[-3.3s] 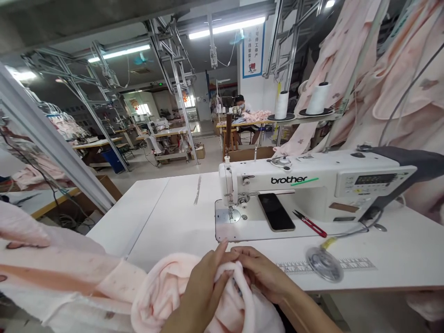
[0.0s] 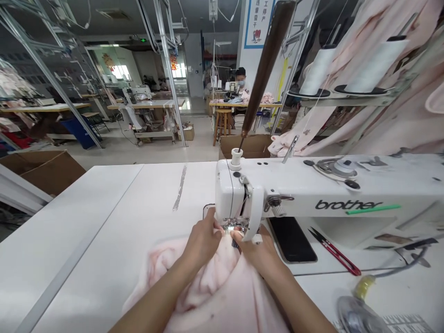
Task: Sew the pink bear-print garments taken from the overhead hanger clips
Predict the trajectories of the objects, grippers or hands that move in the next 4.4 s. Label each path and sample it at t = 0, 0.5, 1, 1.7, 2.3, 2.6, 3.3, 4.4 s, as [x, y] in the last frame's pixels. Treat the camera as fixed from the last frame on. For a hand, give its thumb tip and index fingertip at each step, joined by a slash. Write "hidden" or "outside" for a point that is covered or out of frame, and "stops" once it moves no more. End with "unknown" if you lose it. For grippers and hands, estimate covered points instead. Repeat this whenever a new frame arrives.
pink bear-print garment: [219, 291] [221, 312] [215, 315] [215, 305] [215, 310] [216, 305] [216, 309] [208, 305]
left hand: [215, 233]/[221, 223] [217, 232]/[221, 227] [217, 230]/[222, 223] [220, 227]/[220, 215] stops

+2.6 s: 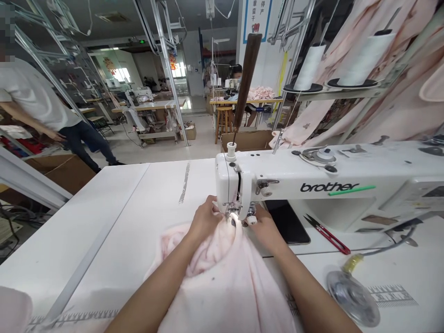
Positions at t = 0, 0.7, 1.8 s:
right hand: [245, 215]/[245, 215] [244, 214]/[246, 214] [236, 221]/[237, 219]

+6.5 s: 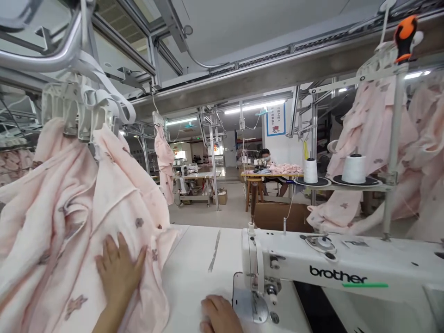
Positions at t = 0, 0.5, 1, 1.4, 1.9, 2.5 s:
pink bear-print garment: [97, 231] [113, 207] stops
left hand: [144, 244]/[118, 232] [211, 252]/[207, 243] [206, 257]/[207, 268] [205, 257]/[208, 267] [203, 255]/[209, 259] [197, 253]/[215, 247]
right hand: [207, 322]/[199, 305] [216, 288]/[212, 296] [221, 282]/[226, 307] [213, 306]/[220, 319] [210, 321]/[211, 329] outside/[193, 309]

